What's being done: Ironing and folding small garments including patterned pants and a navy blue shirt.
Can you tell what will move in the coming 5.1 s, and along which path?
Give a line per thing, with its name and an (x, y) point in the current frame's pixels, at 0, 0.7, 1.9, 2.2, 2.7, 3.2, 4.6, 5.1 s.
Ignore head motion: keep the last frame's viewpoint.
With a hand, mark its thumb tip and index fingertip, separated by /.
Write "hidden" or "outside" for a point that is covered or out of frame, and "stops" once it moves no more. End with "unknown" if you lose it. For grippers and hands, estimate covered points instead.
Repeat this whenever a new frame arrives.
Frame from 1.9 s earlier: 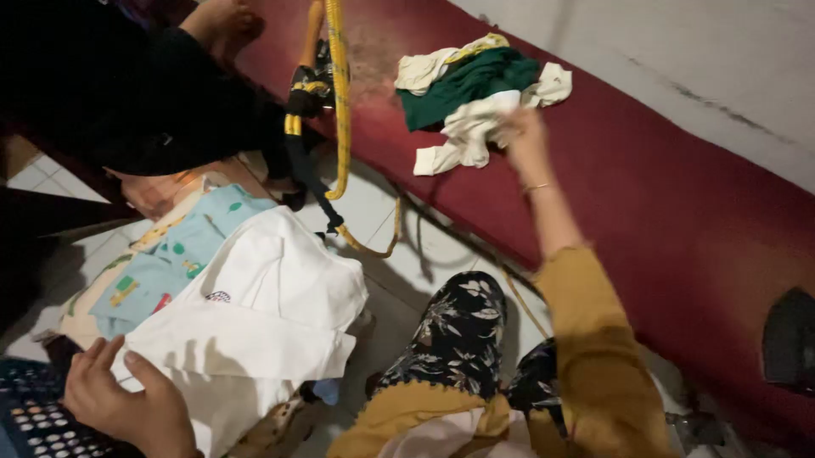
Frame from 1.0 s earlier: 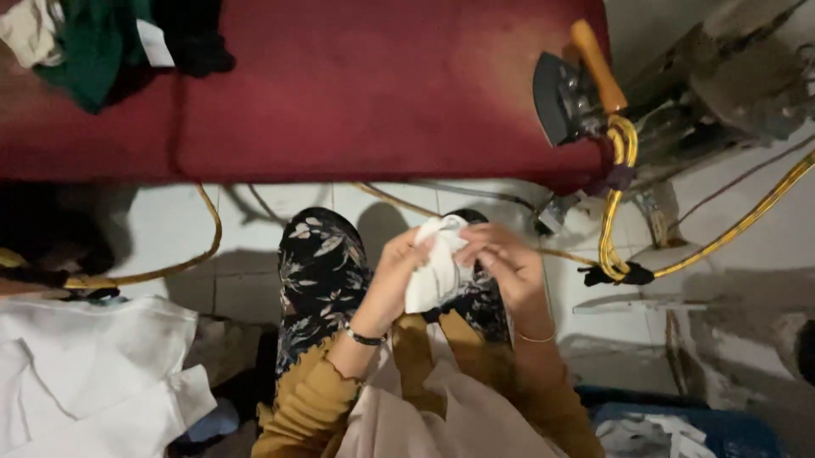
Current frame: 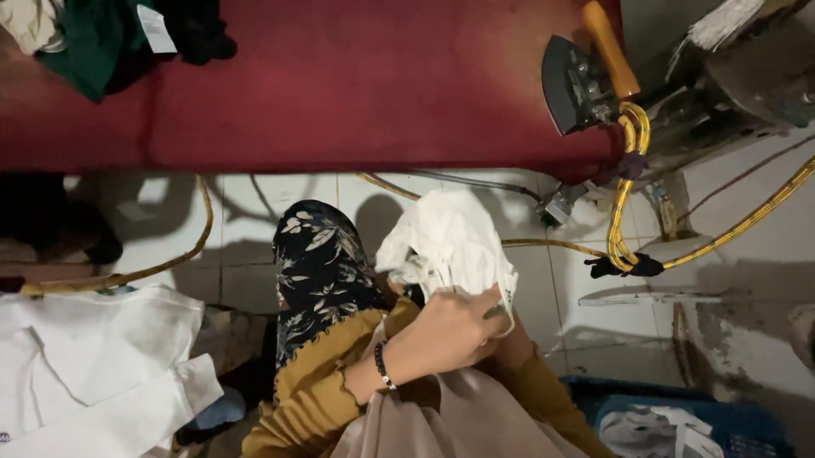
cream patterned baby pants: (452, 244) (463, 256) (425, 90) (424, 74) (370, 110) (377, 181) (445, 158) (487, 119)
left hand: (491, 346)/(496, 327) (511, 380)/(510, 361) outside/(487, 3) outside outside (399, 61)/(379, 82) (481, 43)/(492, 41) (538, 55)/(561, 15)
right hand: (471, 248)/(447, 220) (533, 361)/(524, 339) (472, 76)/(456, 55) (482, 31)/(489, 25) (618, 4)/outside (480, 204)/(455, 182) (480, 137)/(484, 100) (497, 195)/(492, 186)

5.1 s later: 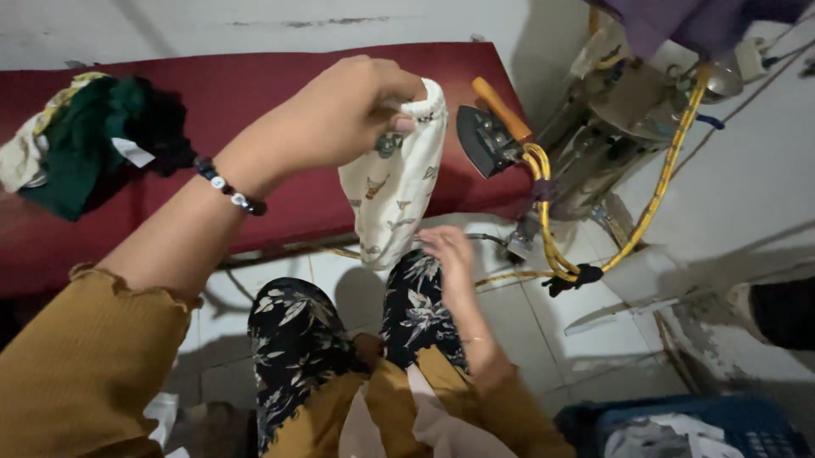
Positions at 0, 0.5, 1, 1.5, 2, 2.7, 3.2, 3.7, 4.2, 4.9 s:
cream patterned baby pants: (395, 178) (374, 227) (389, 137) (401, 29) (319, 193) stops
steam iron with orange wooden handle: (492, 132) (492, 132) (492, 132) (492, 132) (492, 132) (477, 135) (412, 158) (382, 173) (324, 186) (236, 177)
left hand: (413, 127)/(420, 99) (369, 153)/(383, 126) (357, 58)/outside outside (207, 219)/(216, 197) (251, 221)/(223, 191) (236, 222)/(224, 196) (202, 218)/(184, 199) (143, 341)/(150, 329) (123, 395)/(131, 379)
right hand: (440, 238)/(434, 231) (454, 208)/(421, 193) (467, 154)/(469, 137) (469, 51)/(472, 38) (358, 216)/(360, 213) (493, 124)/(507, 115) (437, 149)/(435, 139) (408, 171)/(397, 164) (349, 182)/(336, 171) (252, 161)/(251, 154)

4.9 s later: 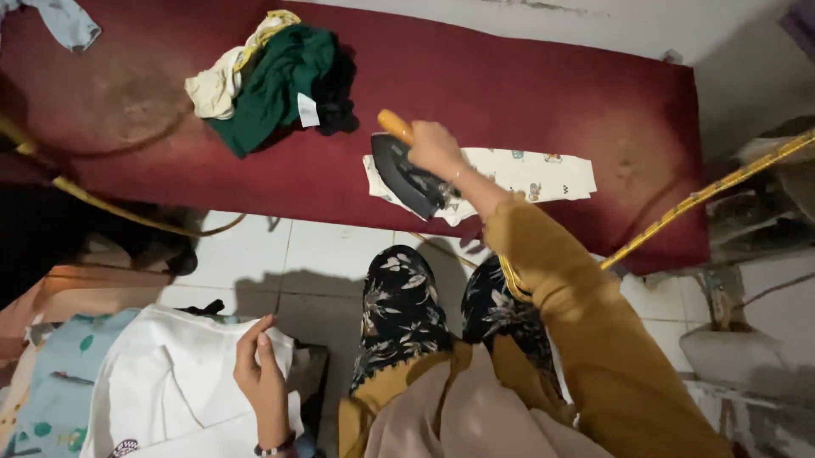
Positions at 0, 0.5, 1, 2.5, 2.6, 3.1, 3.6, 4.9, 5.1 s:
cream patterned baby pants: (494, 176) (494, 176) (494, 176) (508, 153) (499, 175) (475, 178) stops
steam iron with orange wooden handle: (407, 168) (409, 200) (611, 206) (654, 216) (654, 216) (636, 204) (448, 200) (649, 191) (645, 194)
left hand: (262, 339)/(267, 324) (292, 320)/(298, 308) (354, 242)/(357, 233) (370, 183)/(383, 177) (382, 224)/(384, 201) (376, 240)/(379, 208) (345, 300)/(342, 265) (331, 247)/(327, 248) (323, 222)/(315, 220)
right hand: (415, 147)/(415, 138) (415, 182)/(411, 172) (637, 190)/(640, 188) (608, 178)/(613, 168) (610, 197)/(615, 172) (645, 204)/(662, 187) (453, 187)/(443, 167) (664, 183)/(681, 170) (656, 179)/(673, 163)

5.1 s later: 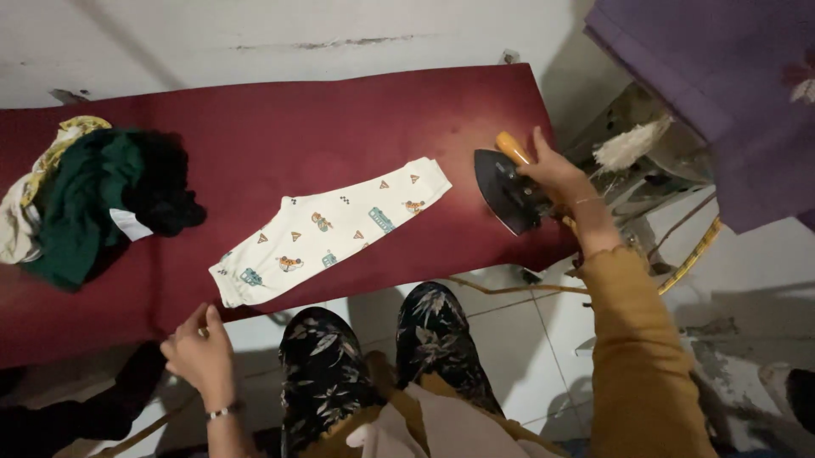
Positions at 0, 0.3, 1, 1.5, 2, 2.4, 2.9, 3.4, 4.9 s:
cream patterned baby pants: (331, 229) (333, 234) (321, 263) outside outside stops
dark green small pants: (87, 204) (87, 204) (87, 204) (87, 204) (87, 204) (87, 204) (129, 199) (331, 321) (399, 382)
left hand: (212, 312)/(205, 311) (229, 299)/(215, 305) (206, 308)/(194, 313) outside outside (155, 249)/(131, 237) (97, 222)/(109, 202) (315, 347)/(303, 326) (359, 411)/(361, 378)
right hand: (519, 168)/(531, 148) (465, 171)/(468, 171) (435, 199)/(442, 194) (326, 303)/(333, 291) (351, 356)/(355, 348) (442, 352)/(444, 346) (432, 350)/(433, 345) (359, 310)/(342, 312) (388, 417)/(397, 398)

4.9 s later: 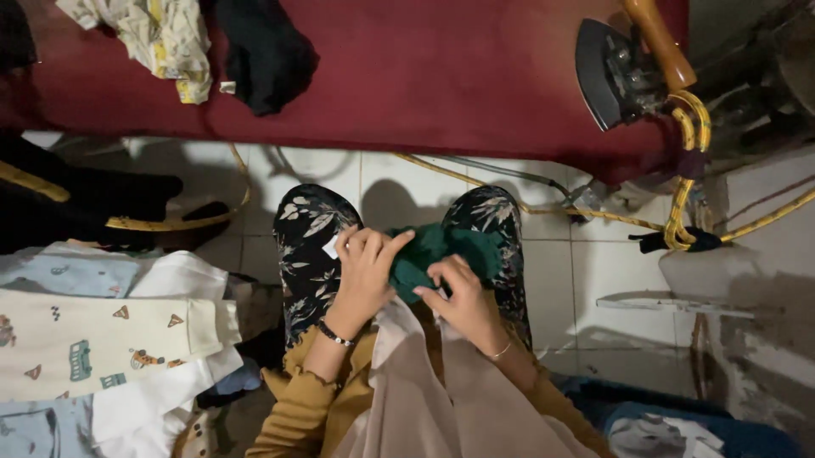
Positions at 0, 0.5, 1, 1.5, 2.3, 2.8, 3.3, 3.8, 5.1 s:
dark green small pants: (439, 258) (414, 269) (422, 248) (449, 255) (459, 263) (383, 257) (354, 217) (488, 262) (482, 151)
left hand: (394, 273)/(407, 238) (372, 288)/(364, 283) (367, 250)/(368, 235) (482, 329)/(480, 316) (495, 361)/(497, 348) (318, 210)/(320, 216) (361, 219)/(380, 207) (474, 283)/(455, 275) (424, 151)/(408, 143)
right hand: (420, 287)/(433, 273) (418, 292)/(422, 266) (465, 263)/(466, 258) (443, 265)/(432, 250) (457, 260)/(439, 235) (429, 276)/(420, 252) (557, 230)/(564, 207) (517, 278)/(522, 274) (568, 140)/(558, 128)

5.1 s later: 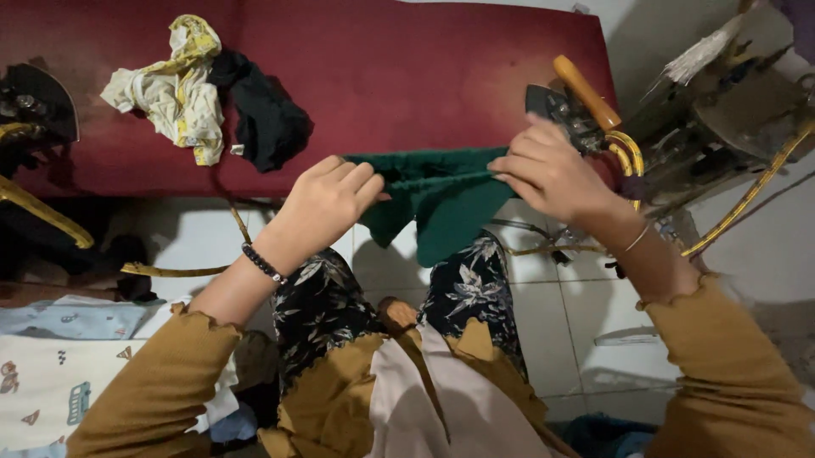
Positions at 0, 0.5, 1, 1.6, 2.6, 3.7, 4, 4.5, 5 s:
dark green small pants: (433, 193) (441, 195) (457, 193) (428, 178) (400, 156) (485, 126) (410, 181) (396, 180) (397, 174)
dark navy small garment: (265, 114) (265, 114) (265, 114) (265, 114) (265, 114) (265, 114) (265, 114) (243, 109) (237, 136)
left hand: (383, 196)/(368, 191) (362, 175)/(375, 166) (409, 170)/(418, 158) (424, 150)/(434, 122) (352, 92)/(383, 54) (356, 100)/(366, 80) (303, 201)/(310, 188) (264, 157)/(257, 133) (308, 171)/(293, 147)
right hand: (505, 178)/(495, 170) (513, 177)/(532, 163) (522, 167)/(525, 149) (428, 233)/(426, 212) (525, 176)/(476, 149) (506, 173)/(503, 155) (414, 249)/(412, 223) (505, 175)/(506, 175) (492, 166)/(497, 155)

